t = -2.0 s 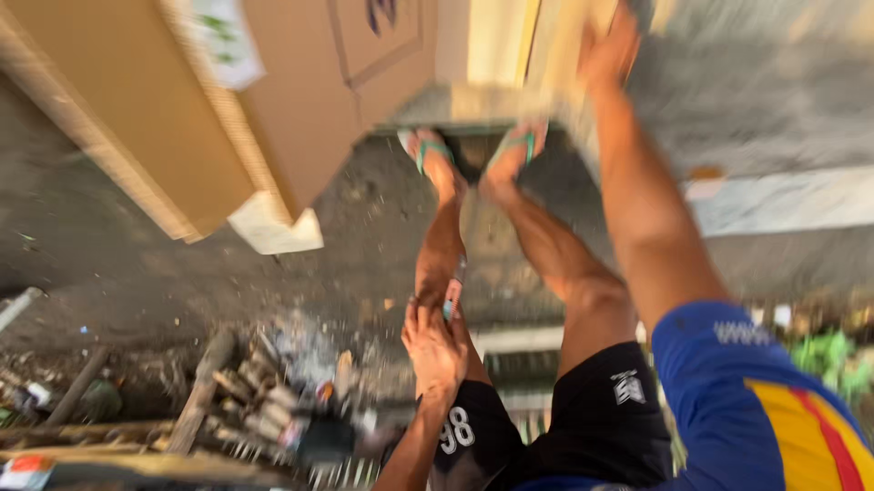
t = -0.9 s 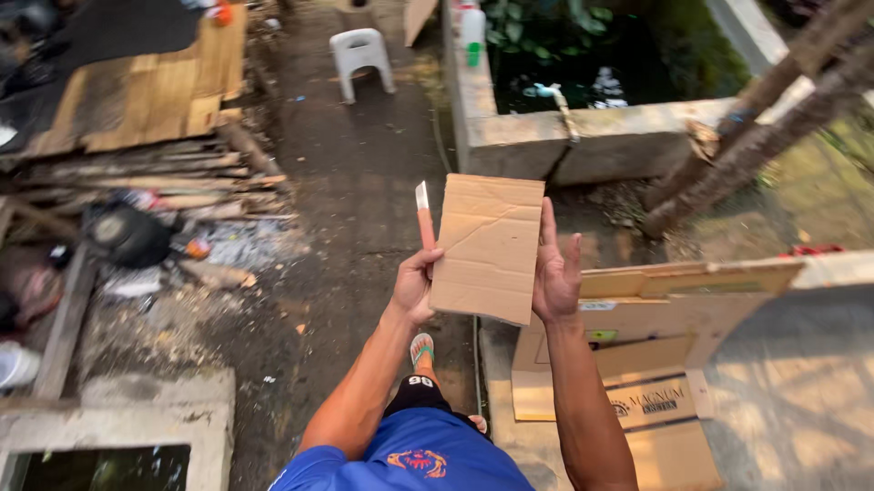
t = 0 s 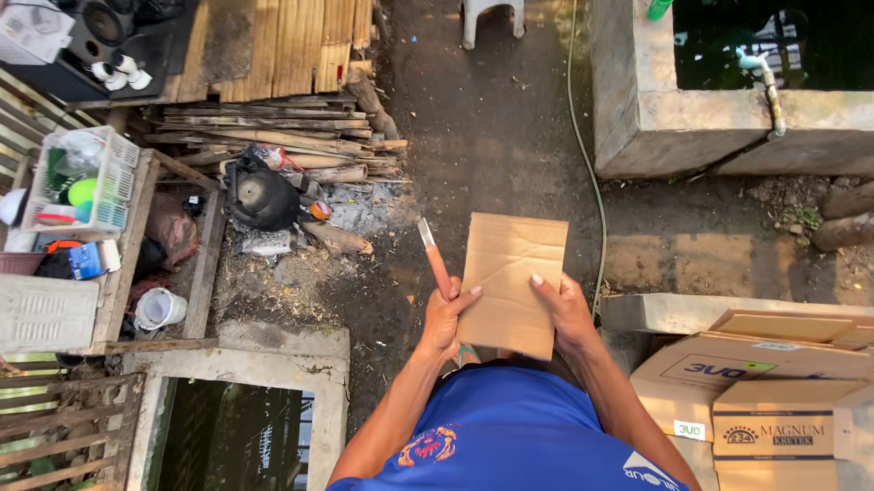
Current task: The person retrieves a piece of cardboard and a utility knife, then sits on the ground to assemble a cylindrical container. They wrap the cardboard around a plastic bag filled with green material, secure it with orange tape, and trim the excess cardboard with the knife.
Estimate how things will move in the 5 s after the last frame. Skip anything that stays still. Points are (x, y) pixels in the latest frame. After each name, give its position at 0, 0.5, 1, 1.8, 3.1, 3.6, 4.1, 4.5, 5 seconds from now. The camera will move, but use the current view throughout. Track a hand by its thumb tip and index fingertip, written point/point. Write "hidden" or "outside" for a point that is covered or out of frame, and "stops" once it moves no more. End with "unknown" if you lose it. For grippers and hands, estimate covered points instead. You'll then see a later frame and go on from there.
small rectangular cardboard piece: (512, 284) (520, 90) (469, 59) outside outside outside outside outside outside
pink utility knife: (436, 262) (423, 188) (420, 76) outside outside outside outside outside outside
left hand: (478, 291)/(454, 298) (437, 193)/(448, 193) (448, 83)/(453, 83) outside outside outside outside outside outside
right hand: (535, 279)/(525, 271) (535, 115)/(531, 94) (475, 76)/(453, 52) (560, 50)/(552, 63) outside outside outside outside outside

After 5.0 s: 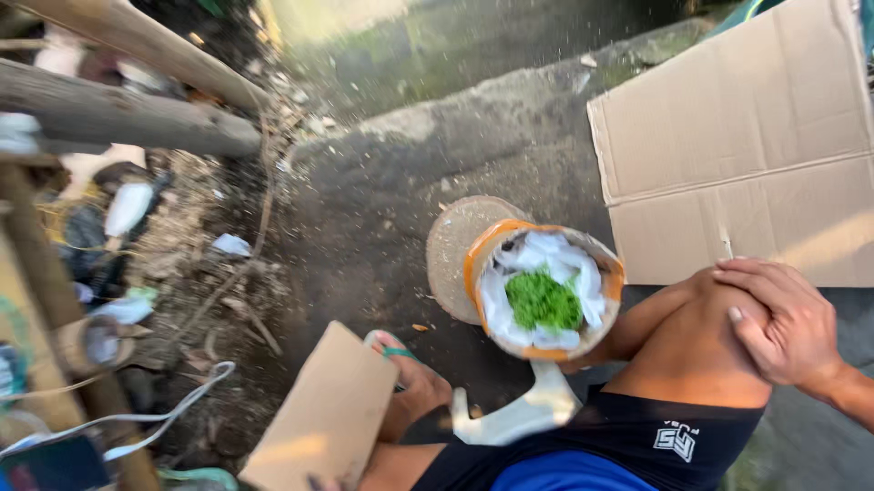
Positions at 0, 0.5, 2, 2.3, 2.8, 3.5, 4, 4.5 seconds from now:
small rectangular cardboard piece: (321, 416) (346, 409) (593, 275) (582, 278) (588, 276) (588, 287) (574, 268) (567, 273)
pink utility knife: (317, 483) (212, 453) (418, 181) (418, 169) (418, 169) (409, 176) (427, 156) (376, 185)
left hand: (317, 438)/(294, 437) outside (479, 312)/(453, 280) (470, 306)/(445, 266) (480, 310)/(449, 267) (471, 304)/(444, 264) (466, 300)/(441, 278) (398, 280)/(400, 273)
right hand: (735, 307)/(724, 274) (698, 287)/(704, 275) (654, 302)/(637, 291) (627, 310)/(625, 291) (630, 306)/(626, 286) (608, 342)/(619, 312) (533, 298)/(570, 259) (530, 312)/(541, 254)

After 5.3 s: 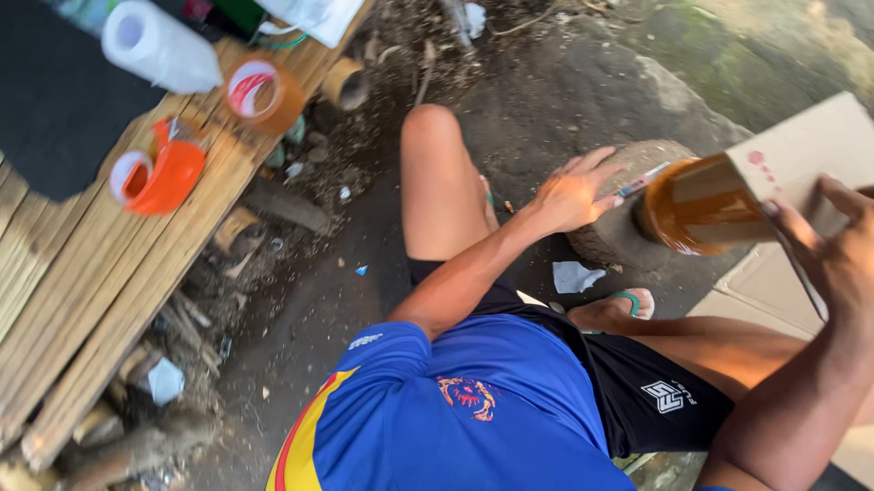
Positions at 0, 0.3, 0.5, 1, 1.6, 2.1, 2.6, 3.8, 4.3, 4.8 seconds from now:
small rectangular cardboard piece: (826, 177) (779, 178) (805, 182) (873, 229) outside outside outside outside (868, 237) outside
pink utility knife: (639, 181) (631, 207) stops
orange tape dispenser: (160, 170) (160, 170) (171, 150) (115, 193) (622, 301) (647, 317) (671, 270) (642, 255) (653, 246) (638, 174)
left hand: (621, 202)/(623, 162) (354, 133)/(320, 108) (199, 165)/(120, 158) (148, 234)/(100, 231) (602, 337)/(597, 302) (622, 347)/(618, 310) (655, 285)/(638, 267) (640, 256)/(619, 258) (653, 253)/(622, 250) (632, 180)/(622, 170)
right hand: (774, 214)/(822, 196) (759, 183)/(739, 193) (763, 202)/(791, 190) (788, 228)/(852, 211) (742, 344)/(730, 291) (732, 320)/(727, 313) (869, 224)/outside (741, 236)/(827, 213) (712, 242)/(823, 211) (735, 258)/(823, 208)

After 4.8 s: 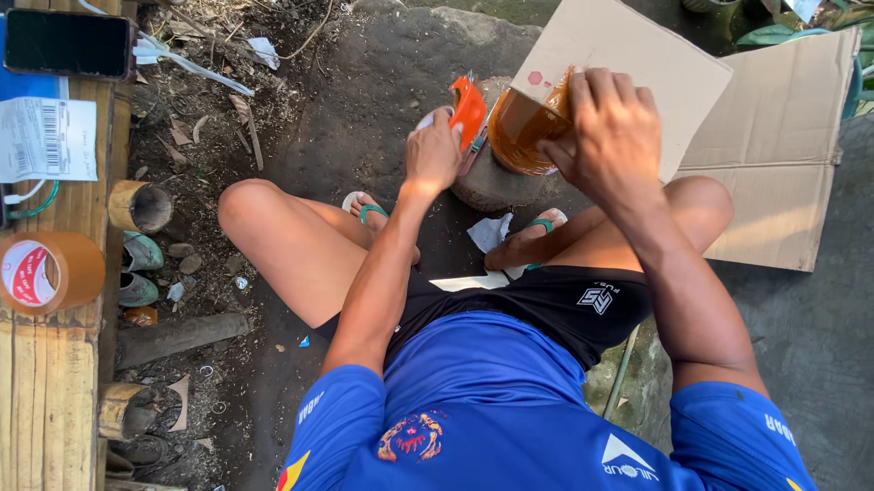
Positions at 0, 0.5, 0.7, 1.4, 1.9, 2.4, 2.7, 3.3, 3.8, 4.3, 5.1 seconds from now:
small rectangular cardboard piece: (623, 82) (627, 82) (632, 76) (628, 73) (633, 75) (627, 72) (629, 69) (638, 55) (645, 52) (672, 67) (638, 93)
orange tape dispenser: (462, 115) (491, 143) (509, 147) (508, 159) (478, 122) (466, 116) (476, 114) (480, 102) (472, 106) (502, 58) (555, 14)
plant pot wrapped in a taped cardboard cylinder: (530, 131) (530, 131) (530, 131) (530, 131) (530, 131) (530, 131) (530, 131) (545, 121) (563, 131) (576, 141) (559, 165)
left hand: (457, 124)/(446, 119) (515, 186)/(507, 164) (528, 178)/(519, 160) (523, 184)/(509, 158) (491, 154)/(489, 132) (475, 139)/(475, 126) (485, 145)/(482, 125) (473, 126)/(470, 110) (475, 122)/(466, 109) (522, 95)/(528, 75) (558, 63)/(572, 52)
right hand: (551, 149)/(580, 75) (579, 128)/(580, 80) (584, 127)/(585, 73) (604, 115)/(578, 67) (606, 113)/(585, 67) (606, 112)/(582, 68) (601, 114)/(585, 69) (583, 126)/(602, 73) (641, 144)/(633, 93) (593, 167)/(652, 111) (578, 174)/(628, 134)

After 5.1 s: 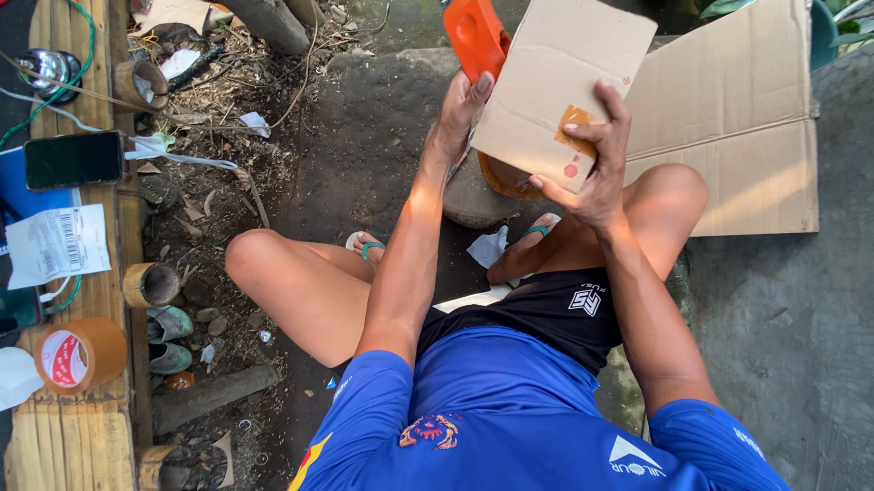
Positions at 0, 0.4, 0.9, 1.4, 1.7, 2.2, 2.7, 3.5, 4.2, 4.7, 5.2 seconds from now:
small rectangular cardboard piece: (564, 93) (548, 74) (548, 70) (536, 70) (532, 75) (536, 76) (532, 81) (531, 76) (520, 85) (520, 85) (528, 72)
orange tape dispenser: (477, 38) (446, 58) (439, 68) (426, 68) (423, 59) (418, 67) (417, 68) (399, 135) (459, 272) (475, 259) (472, 208)
plant pot wrapped in a taped cardboard cylinder: (513, 172) (514, 165) (513, 167) (506, 166) (502, 165) (499, 166) (498, 167) (501, 165) (487, 160) stops
left hand: (486, 81)/(507, 66) (483, 126)/(481, 76) (501, 132)/(480, 84) (494, 122)/(470, 81) (489, 113)/(466, 75) (491, 114)/(461, 81) (489, 113)/(459, 82) (380, 154)/(418, 140) (450, 311)/(446, 291) (458, 289)/(456, 272) (461, 226)/(462, 234)
right hand: (533, 176)/(569, 130) (539, 158)/(563, 112) (530, 166)/(563, 102) (516, 162)/(550, 103) (503, 162)/(541, 108) (496, 167)/(559, 90) (510, 160)/(563, 86) (530, 153)/(560, 84) (523, 216)/(496, 207) (516, 180)/(516, 180) (522, 108)/(530, 82)

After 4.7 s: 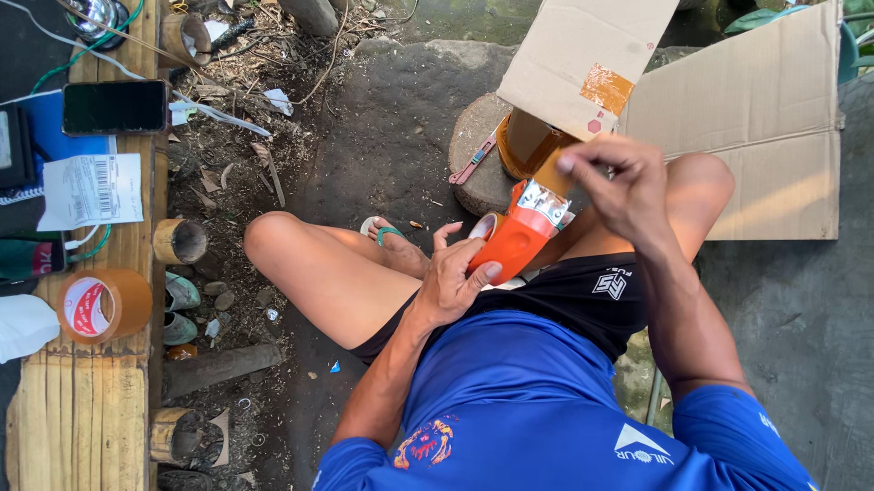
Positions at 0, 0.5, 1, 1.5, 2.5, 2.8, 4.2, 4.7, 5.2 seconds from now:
small rectangular cardboard piece: (587, 55) (586, 54) (585, 69) (587, 64) (583, 59) (586, 64) (596, 48) (611, 92) (622, 131)
orange tape dispenser: (519, 235) (514, 188) (519, 178) (499, 192) (499, 193) (506, 195) (481, 129) stops
plant pot wrapped in a taped cardboard cylinder: (535, 140) (535, 140) (535, 140) (540, 137) (541, 131) (545, 137) (556, 136) (585, 199) (590, 233)
left hand: (496, 266)/(491, 251) (499, 206)/(495, 217) (500, 197)/(505, 204) (486, 200)/(489, 205) (489, 198)/(492, 203) (495, 194)/(493, 210) (540, 172)/(521, 99) (559, 236)/(539, 149) (565, 272)/(545, 175)
right hand: (565, 160)/(564, 160) (573, 92)/(584, 66) (549, 137)/(570, 88) (542, 150)/(647, 100) (521, 134)/(624, 104) (520, 149)/(592, 121) (535, 165)/(562, 133) (614, 230)/(591, 203) (673, 173)/(700, 134)

